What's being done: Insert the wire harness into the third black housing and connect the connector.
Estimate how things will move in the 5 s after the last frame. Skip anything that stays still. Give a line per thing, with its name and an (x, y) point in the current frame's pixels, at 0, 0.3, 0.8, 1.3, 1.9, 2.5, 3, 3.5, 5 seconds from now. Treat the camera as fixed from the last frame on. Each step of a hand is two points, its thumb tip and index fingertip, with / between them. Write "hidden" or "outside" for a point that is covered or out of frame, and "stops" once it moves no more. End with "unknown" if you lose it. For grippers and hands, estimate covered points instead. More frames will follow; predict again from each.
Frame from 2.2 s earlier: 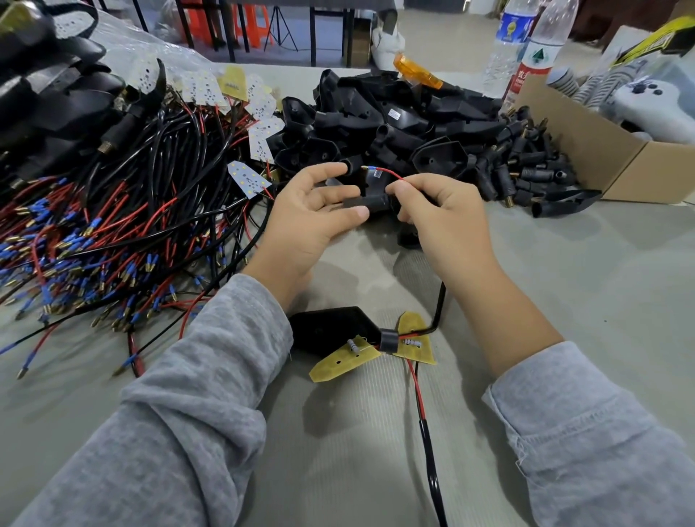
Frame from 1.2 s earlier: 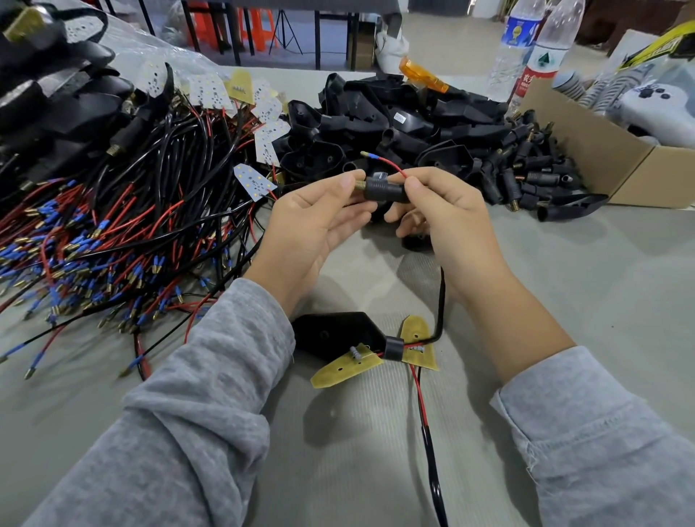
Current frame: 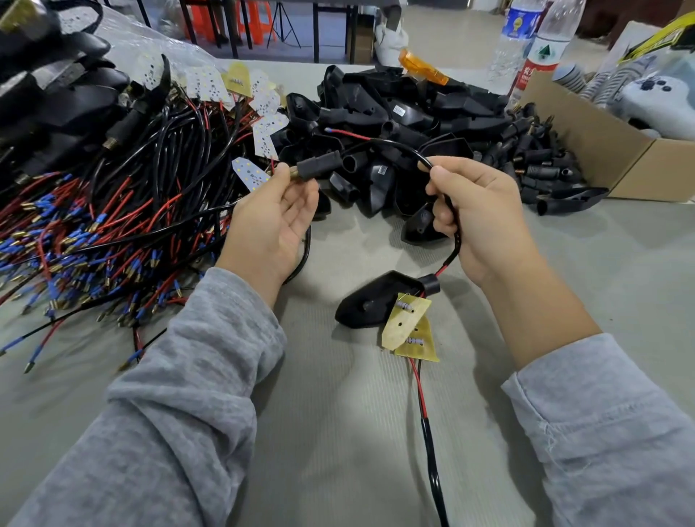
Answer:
black plastic lamp housing: (378, 300) (377, 300) (381, 298) (381, 298) (380, 300) (380, 305) (398, 309) (398, 309) (405, 306)
black connector stalk with brass thread: (317, 166) (331, 172) (319, 180) (319, 190) (302, 185) (303, 185) (344, 195) (365, 183) (383, 198)
wire harness with yellow circuit board: (452, 212) (438, 212) (401, 189) (387, 193) (382, 193) (389, 192) (413, 202) (388, 180) (398, 182)
left hand: (287, 167)/(301, 172) (309, 175)/(316, 180) (310, 161)/(326, 166) (317, 164)/(326, 169) (297, 156)/(311, 164) (295, 158)/(309, 167) (334, 164)/(345, 179) (341, 182)/(357, 174) (368, 179)/(395, 174)
right hand: (432, 174)/(418, 167) (419, 188)/(403, 182) (397, 187)/(383, 189) (389, 193)/(378, 198) (388, 193)/(376, 197) (392, 196)/(382, 199) (382, 189)/(374, 192) (396, 182)/(390, 186) (404, 176)/(397, 186)

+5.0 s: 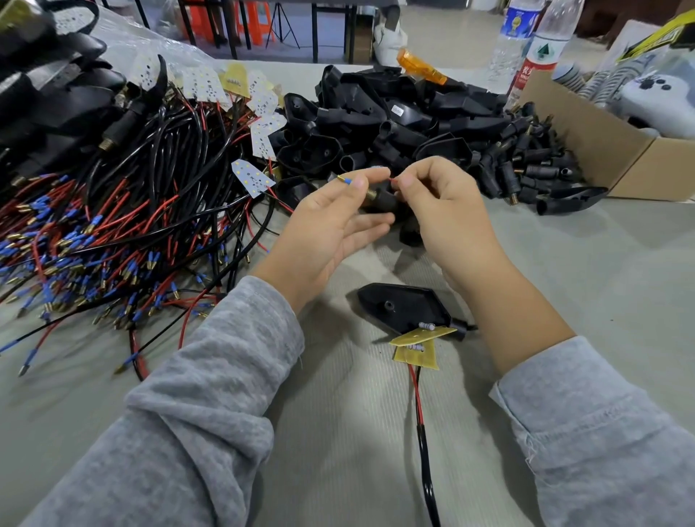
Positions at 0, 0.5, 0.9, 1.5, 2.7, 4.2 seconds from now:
black plastic lamp housing: (404, 308) (393, 314) (391, 316) (388, 318) (390, 318) (389, 328)
black connector stalk with brass thread: (381, 199) (373, 192) (355, 182) (347, 179) (356, 176) (361, 181)
wire harness with yellow circuit board: (396, 183) (451, 264) (435, 251) (429, 253) (440, 266) (443, 244)
left hand: (365, 180)/(393, 174) (338, 179)/(363, 179) (323, 174)/(345, 176) (316, 173)/(340, 176) (322, 169)/(345, 166) (327, 176)/(355, 173)
right hand: (402, 176)/(395, 187) (422, 147)/(405, 151) (416, 169)/(417, 178) (399, 178)/(403, 187) (392, 180)/(400, 181) (403, 177)/(413, 179)

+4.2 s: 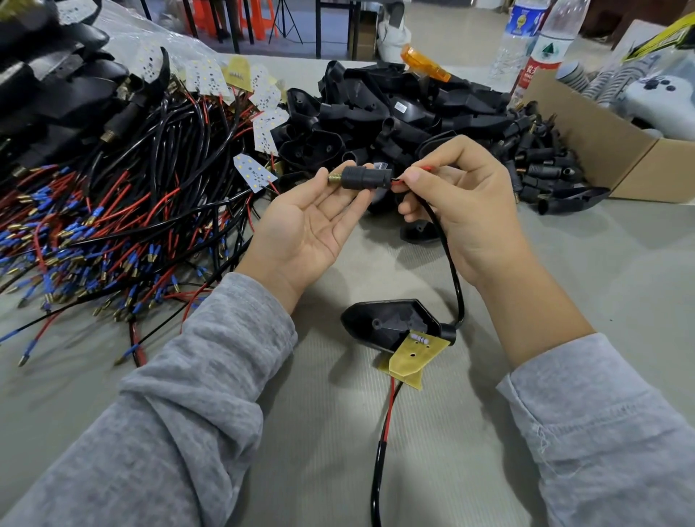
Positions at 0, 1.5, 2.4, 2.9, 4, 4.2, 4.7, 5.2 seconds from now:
black connector stalk with brass thread: (364, 177) (362, 182) (370, 183) (370, 183) (386, 185) (386, 187) (385, 185) (364, 185)
wire harness with yellow circuit board: (444, 241) (440, 246) (445, 247) (441, 250) (455, 273) (457, 277) (450, 268) (444, 258)
left hand: (330, 172)/(358, 169) (331, 173)/(364, 170) (332, 172)/(367, 168) (332, 170)/(367, 166) (349, 183)/(355, 177) (349, 182)/(356, 180) (343, 175)/(356, 184) (320, 175)/(344, 186)
right hand: (405, 174)/(416, 176) (398, 176)/(401, 188) (397, 192)/(412, 195) (398, 190)/(409, 197) (389, 200)/(392, 192) (388, 199)/(391, 194) (389, 192)/(390, 191) (394, 182)/(393, 178)

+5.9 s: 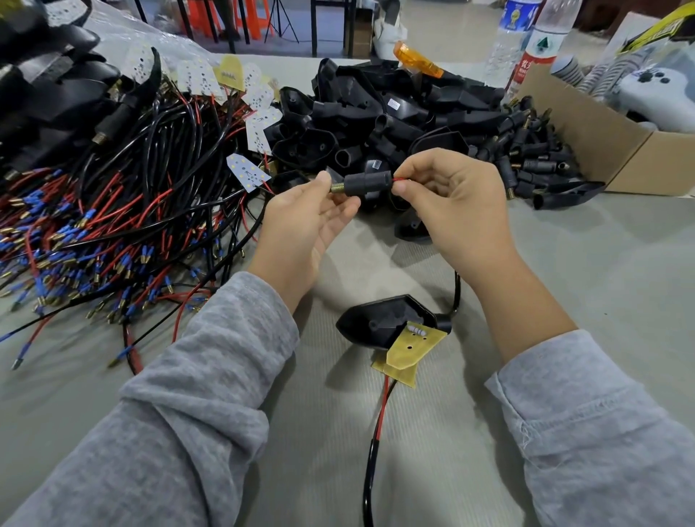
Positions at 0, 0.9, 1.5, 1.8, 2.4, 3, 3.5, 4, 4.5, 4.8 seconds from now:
black plastic lamp housing: (383, 321) (378, 322) (381, 321) (381, 320) (381, 322) (381, 322) (381, 323) (374, 327) (373, 326) (369, 330)
black connector stalk with brass thread: (365, 183) (345, 175) (351, 188) (355, 187) (357, 183) (371, 189) (365, 182) (365, 182) (363, 181) (358, 190)
wire harness with yellow circuit board: (456, 277) (433, 250) (450, 259) (450, 259) (446, 264) (444, 265) (441, 280) (426, 265) (417, 252) (401, 238)
left hand: (326, 174)/(339, 187) (310, 166)/(326, 164) (323, 170)/(338, 176) (330, 171)/(343, 173) (335, 168)/(347, 172) (350, 185)/(349, 169) (336, 167)/(351, 162) (311, 153)/(327, 153) (338, 166)/(352, 162) (298, 150)/(311, 144)
right hand: (395, 187)/(394, 181) (396, 196)/(385, 201) (398, 185)/(392, 194) (400, 189)/(395, 197) (398, 195)/(389, 195) (395, 179)/(385, 181) (377, 193)/(369, 192) (380, 191)/(375, 204) (376, 193)/(371, 206) (374, 198)/(368, 217)

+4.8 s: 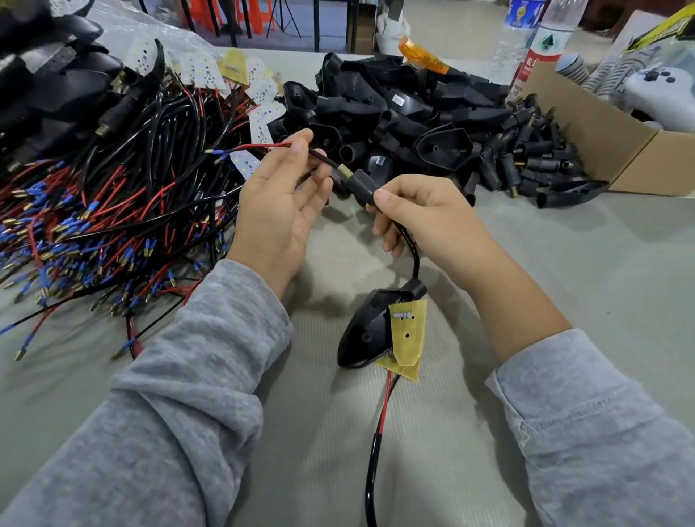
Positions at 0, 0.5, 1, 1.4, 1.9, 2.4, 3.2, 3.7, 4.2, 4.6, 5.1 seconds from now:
black plastic lamp housing: (371, 326) (368, 325) (355, 324) (340, 298) (351, 254) (352, 256) (346, 206) (342, 205) (338, 198) (344, 203) (353, 204)
black connector stalk with brass thread: (362, 186) (363, 179) (358, 188) (380, 167) (426, 138) (436, 144) (423, 162) (420, 165) (412, 165) (420, 162) (406, 180)
wire harness with yellow circuit board: (404, 234) (399, 223) (387, 224) (385, 215) (400, 184) (400, 180) (390, 186) (380, 179) (374, 178) (486, 128) (474, 141)
left hand: (302, 144)/(315, 138) (346, 157)/(366, 156) (303, 134)/(328, 125) (328, 150)/(359, 161) (390, 195)/(400, 217) (386, 194)/(394, 218) (371, 192)/(374, 210) (366, 184)/(373, 200) (360, 183)/(368, 197) (372, 190)/(376, 205) (381, 193)/(380, 202)
right hand: (378, 193)/(371, 213) (375, 187)/(365, 209) (371, 202)/(366, 226) (382, 191)/(376, 210) (409, 161)/(408, 170) (408, 167)/(414, 168) (420, 152)/(421, 147) (429, 182)/(429, 156) (414, 160)/(420, 141) (432, 145)/(426, 140) (417, 151)/(408, 166)

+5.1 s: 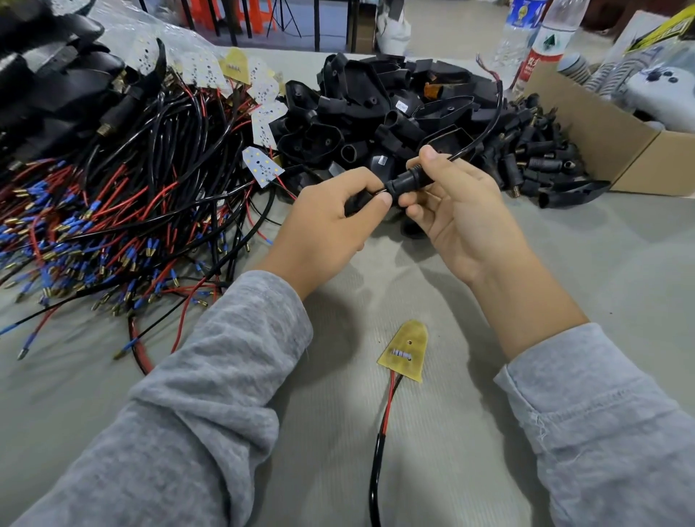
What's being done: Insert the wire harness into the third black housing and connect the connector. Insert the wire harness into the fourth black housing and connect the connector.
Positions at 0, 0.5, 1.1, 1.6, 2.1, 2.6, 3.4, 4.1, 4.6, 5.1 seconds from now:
black plastic lamp housing: (356, 204) (359, 207) (361, 209) (351, 209) (277, 248) (176, 67) outside (283, 140) stops
black connector stalk with brass thread: (409, 180) (400, 187) (407, 186) (397, 179) (332, 183) (241, 35) (134, 25) (170, 119) stops
wire harness with yellow circuit board: (478, 141) (464, 135) (464, 132) (453, 124) (432, 110) outside (51, 92) (58, 131) (135, 193) (135, 193)
left hand: (384, 193)/(382, 202) (365, 205)/(389, 196) (395, 198)/(398, 201) (383, 193)/(383, 205) (324, 198)/(324, 216) (125, 111)/(208, 119) (113, 153)/(146, 155) (78, 156)/(76, 181) (305, 211)/(289, 222) (314, 209)/(302, 217)
right hand: (420, 151)/(411, 167) (405, 160)/(398, 168) (436, 147)/(412, 155) (459, 140)/(438, 149) (367, 202)/(331, 175) (292, 59)/(272, 20) (157, 64)/(166, 57) (252, 78)/(235, 81) (356, 161)/(345, 166) (332, 189)/(318, 196)

